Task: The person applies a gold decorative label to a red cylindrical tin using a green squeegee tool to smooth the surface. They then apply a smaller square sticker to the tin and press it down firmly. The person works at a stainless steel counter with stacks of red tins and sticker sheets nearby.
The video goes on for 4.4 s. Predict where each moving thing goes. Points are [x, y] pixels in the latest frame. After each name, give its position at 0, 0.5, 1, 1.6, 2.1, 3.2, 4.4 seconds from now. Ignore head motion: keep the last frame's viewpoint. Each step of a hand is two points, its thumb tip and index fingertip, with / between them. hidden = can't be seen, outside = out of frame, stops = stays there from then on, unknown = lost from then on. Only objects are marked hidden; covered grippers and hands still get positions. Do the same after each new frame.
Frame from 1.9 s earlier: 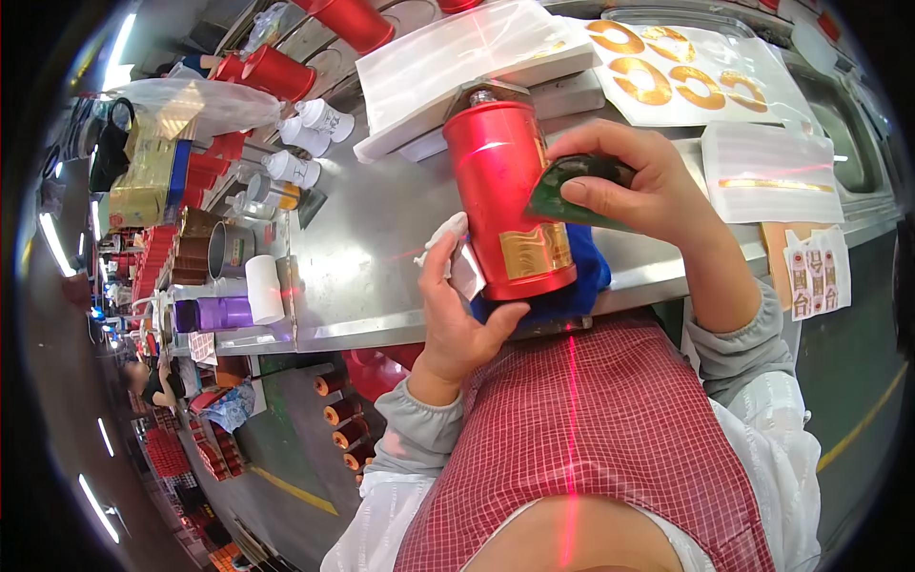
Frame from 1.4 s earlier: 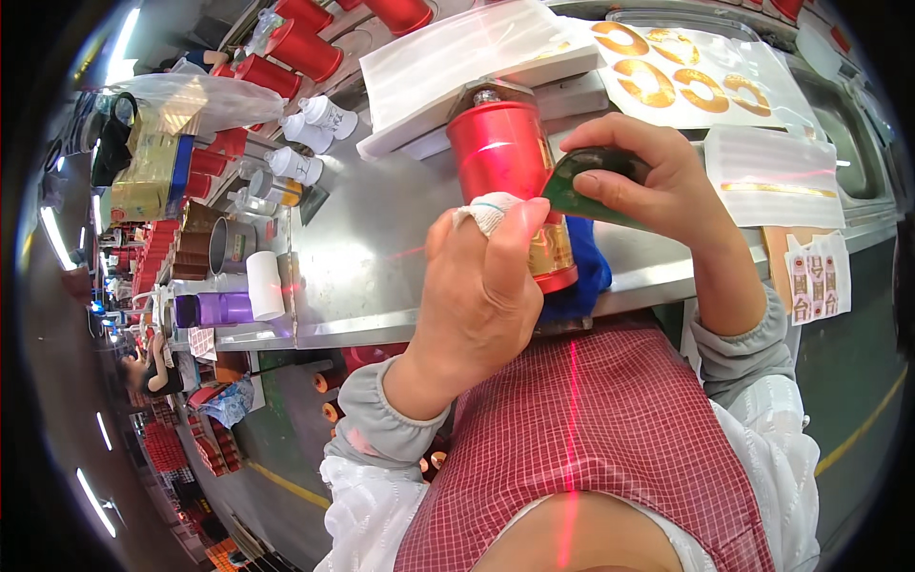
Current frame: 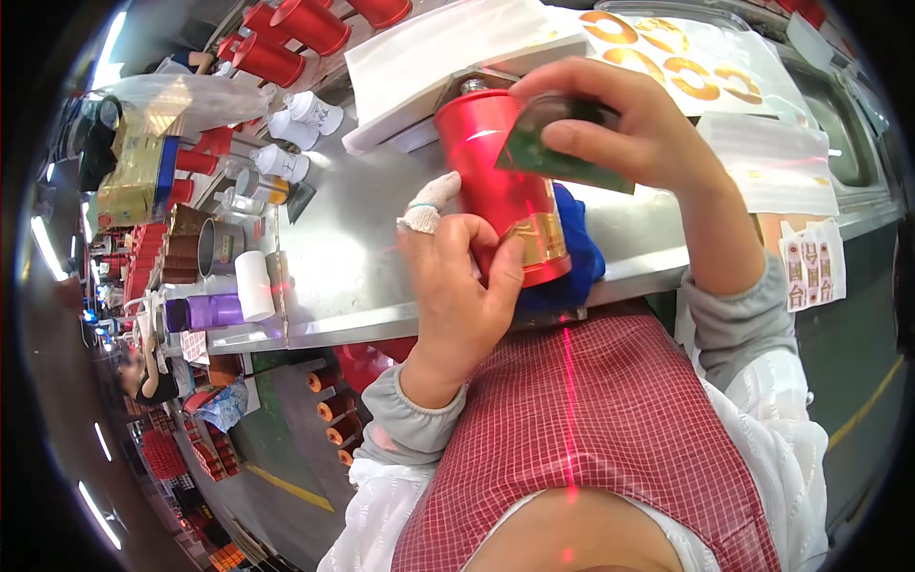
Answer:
green squeegee: [560, 143] [575, 219] [575, 219] hidden hidden [530, 164] [573, 210]
gold decorative label: [535, 240] [533, 240] [516, 243] [516, 240] [511, 242] [500, 247] [520, 257]
left hand: [514, 247]/[486, 238] [497, 236]/[483, 245] [482, 239]/[450, 186] [440, 299]/[418, 224] [531, 329]/[486, 248] [491, 252]/[486, 233] [508, 248]/[486, 228]
right hand: [552, 137]/[526, 99] [565, 271]/[553, 215] [553, 288]/[532, 224] [567, 286]/[507, 255] [575, 272]/[549, 204] [519, 176]/[490, 148] [571, 215]/[557, 181]

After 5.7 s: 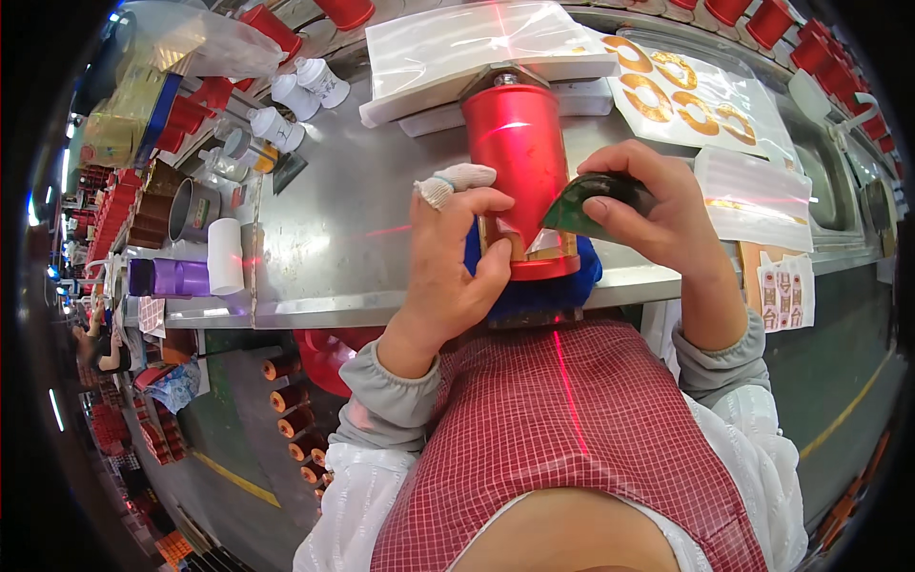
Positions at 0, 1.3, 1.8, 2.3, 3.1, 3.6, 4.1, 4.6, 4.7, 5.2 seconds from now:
green squeegee: [596, 206] [615, 228] [601, 224] [587, 206] [565, 221] hidden hidden hidden hidden hidden
gold decorative label: [535, 245] [562, 236] [554, 240] [554, 240] [538, 236] stops
left hand: [496, 241]/[495, 224] [498, 268]/[535, 259] [479, 256]/[487, 229] [526, 288]/[539, 257] [477, 287]/[435, 236] [503, 287]/[470, 226] [521, 278]/[478, 199] [505, 209]/[468, 160] [499, 212]/[468, 163] [520, 227]/[469, 166]
right hand: [591, 206]/[588, 174] [615, 216]/[612, 189] [596, 210]/[588, 187] [588, 196]/[583, 169] [540, 291]/[523, 230] [566, 287]/[563, 207] [562, 278]/[566, 201] stops

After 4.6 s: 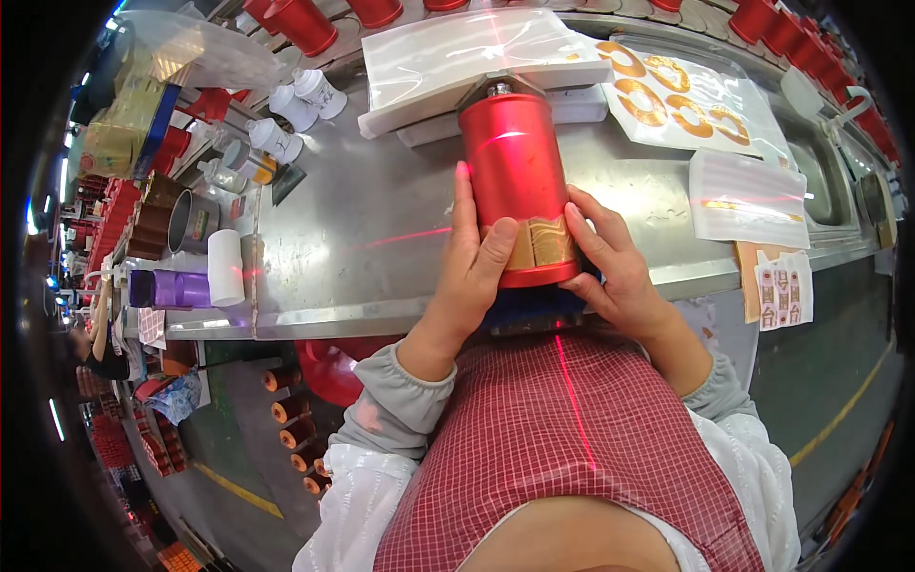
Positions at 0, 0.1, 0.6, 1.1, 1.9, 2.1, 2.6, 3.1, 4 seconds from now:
green squeegee: hidden hidden hidden [624, 220] [589, 231] [586, 189] hidden hidden hidden
gold decorative label: [533, 243] [533, 244] [533, 243] [534, 242] [530, 246] [536, 247] [499, 251] [507, 249] [544, 243]
left hand: [503, 217]/[465, 169] [497, 220]/[465, 172] [518, 234]/[466, 176] [510, 253]/[463, 181] [506, 235]/[519, 210] [509, 236]/[518, 225] [513, 270]/[483, 200] [539, 286]/[482, 212] [550, 286]/[520, 221]
right hand: [558, 285]/[562, 208] [557, 285]/[562, 207] [555, 285]/[560, 207] [615, 226]/[607, 172] [596, 220]/[575, 182] [582, 239]/[570, 218] [527, 242]/[559, 234] [545, 232]/[564, 234] [558, 286]/[565, 221]

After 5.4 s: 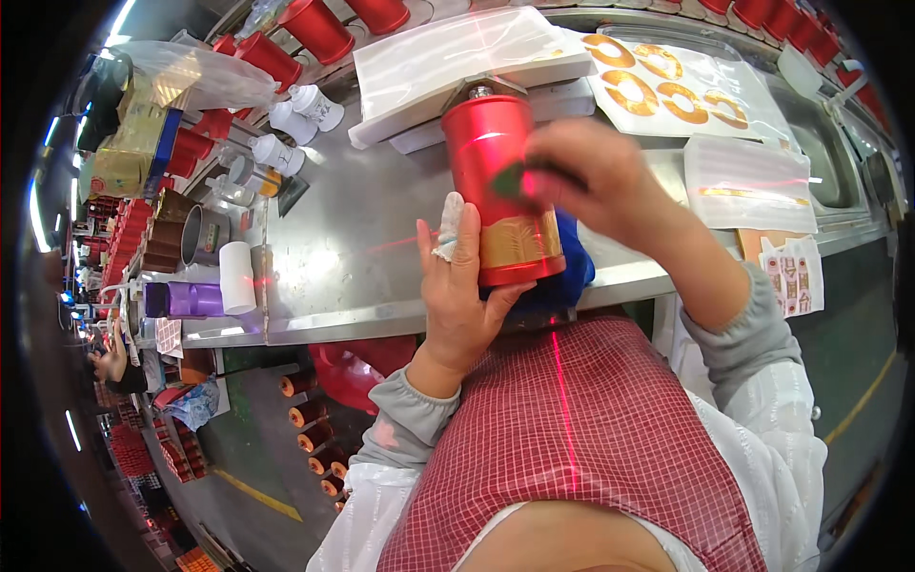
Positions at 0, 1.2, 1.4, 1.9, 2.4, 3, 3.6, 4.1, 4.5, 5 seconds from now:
green squeegee: [532, 182] [536, 200] [553, 179] [576, 217] [567, 243] [572, 218] [574, 220] [560, 246] [546, 270] [550, 268]
left hand: [533, 284]/[469, 208] [532, 284]/[461, 212] [526, 282]/[455, 213] [517, 286]/[450, 216] [509, 284]/[449, 215] [525, 296]/[475, 235] [488, 306]/[468, 264] [516, 278]/[464, 221] [526, 276]/[468, 216] [528, 282]/[458, 215]
right hand: [534, 221]/[530, 195] [556, 216]/[555, 198] [550, 232]/[547, 210] [575, 267]/[568, 237] [568, 257]/[567, 229] [561, 213]/[566, 195] [565, 208]/[569, 202] [546, 285]/[543, 266] [558, 247]/[550, 227] [560, 265]/[548, 239]

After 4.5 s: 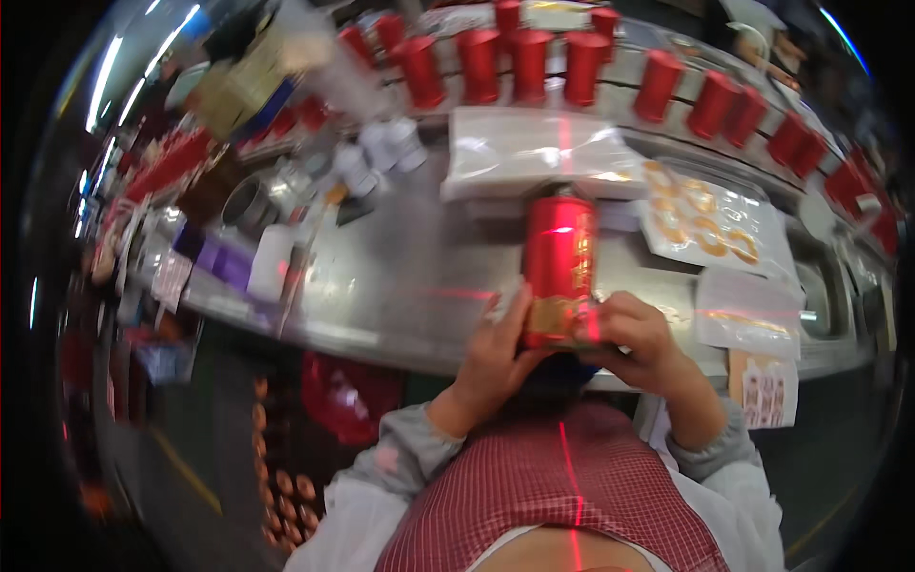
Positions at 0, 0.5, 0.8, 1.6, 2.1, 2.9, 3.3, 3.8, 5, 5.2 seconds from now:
green squeegee: [575, 345] [580, 343] [598, 288] [571, 323] [581, 275] [584, 336] [607, 281] [603, 275] [600, 289] [597, 296]
left hand: [553, 348]/[524, 285] [554, 352]/[516, 281] [549, 350]/[512, 282] [558, 354]/[524, 281] [559, 355]/[522, 279] [541, 349]/[510, 290] [551, 349]/[523, 285] [540, 346]/[506, 285] stops
right hand: [589, 329]/[590, 310] [587, 343]/[586, 319] [588, 329]/[593, 306] [570, 341]/[568, 317] [574, 310]/[579, 291] [588, 333]/[588, 318] [595, 313]/[598, 297] [593, 297]/[597, 281] [586, 304]/[597, 285] [585, 313]/[592, 298]

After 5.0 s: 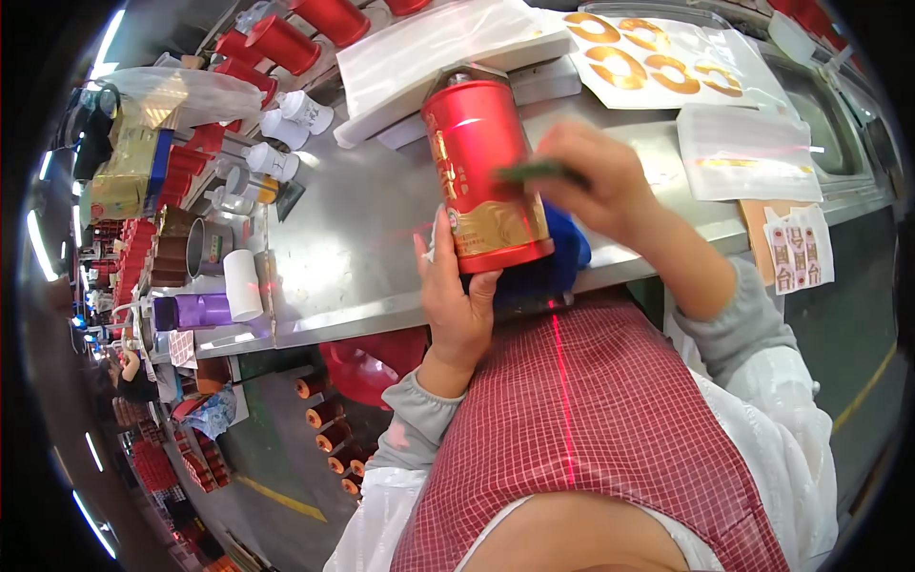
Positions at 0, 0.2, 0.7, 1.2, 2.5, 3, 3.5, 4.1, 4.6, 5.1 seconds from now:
green squeegee: [540, 173] [541, 184] [532, 249] [529, 159] [531, 151] [546, 228] [541, 218] [520, 255] [539, 167] [541, 166]
right hand: [530, 198]/[534, 170] [533, 209]/[534, 188] [525, 219]/[523, 196] [524, 214]/[521, 191] [528, 209]/[526, 189] [524, 210]/[524, 193] [526, 224]/[530, 206] [529, 216]/[523, 200] [533, 218]/[530, 196] [536, 223]/[535, 198]

